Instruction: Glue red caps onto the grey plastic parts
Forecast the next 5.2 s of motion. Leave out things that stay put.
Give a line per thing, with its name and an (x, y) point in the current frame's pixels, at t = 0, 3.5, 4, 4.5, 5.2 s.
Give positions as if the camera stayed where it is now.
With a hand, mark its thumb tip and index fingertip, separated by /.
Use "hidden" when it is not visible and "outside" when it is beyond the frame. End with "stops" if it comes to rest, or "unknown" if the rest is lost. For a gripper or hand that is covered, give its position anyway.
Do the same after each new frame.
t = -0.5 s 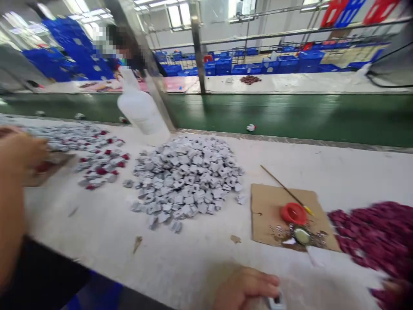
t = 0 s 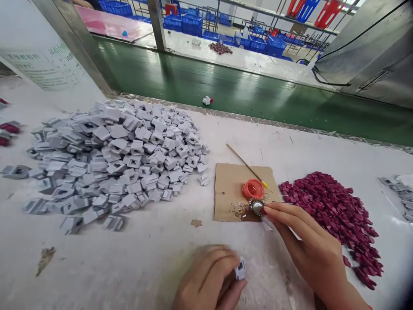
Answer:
red cap: (263, 209) (250, 111) stops
red cap: hidden (308, 226) (276, 222) (258, 207) (246, 266)
right hand: (277, 218)/(264, 213) (309, 237)/(311, 219) (286, 229)/(279, 221) (271, 213)/(259, 207) (258, 272)/(249, 265)

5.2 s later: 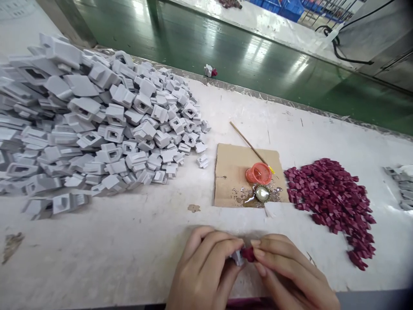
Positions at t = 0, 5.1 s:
grey plastic part: (237, 257) (188, 50)
right hand: (261, 259)/(253, 255) (295, 208)/(287, 201)

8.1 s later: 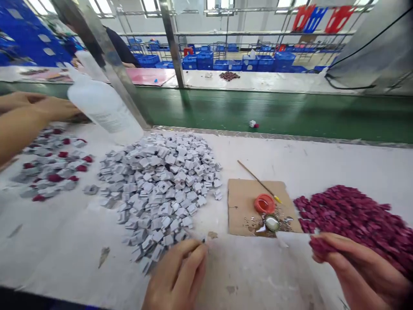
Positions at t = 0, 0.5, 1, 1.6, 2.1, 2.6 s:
grey plastic part: (204, 242) (221, 256) (247, 276) (244, 273) (244, 272) (249, 280)
red cap: hidden (277, 222) (275, 231) (244, 264) (246, 262) (251, 271)

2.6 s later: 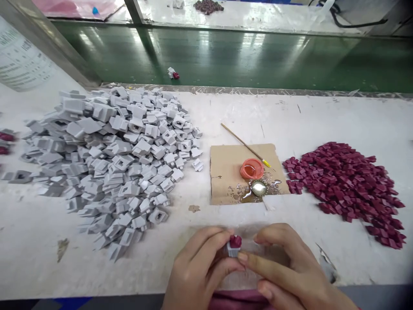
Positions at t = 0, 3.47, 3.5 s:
grey plastic part: (234, 250) (201, 74) (201, 74)
red cap: (236, 241) (206, 74) (206, 74)
left hand: (235, 258)/(232, 238) (242, 243)/(242, 231) (242, 243)/(242, 231)
right hand: (259, 282)/(240, 258) (276, 195)/(266, 187) (277, 196)/(268, 187)

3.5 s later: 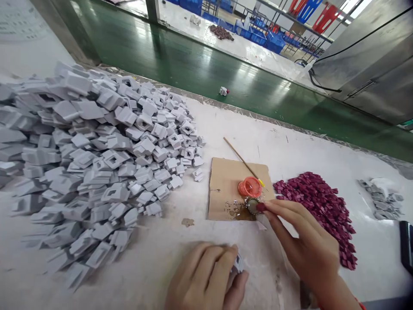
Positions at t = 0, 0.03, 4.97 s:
grey plastic part: (237, 263) (238, 263) (151, 74)
red cap: (261, 207) (264, 209) (158, 78)
left hand: (235, 264)/(236, 251) (235, 264)/(236, 251) (276, 103)/(274, 100)

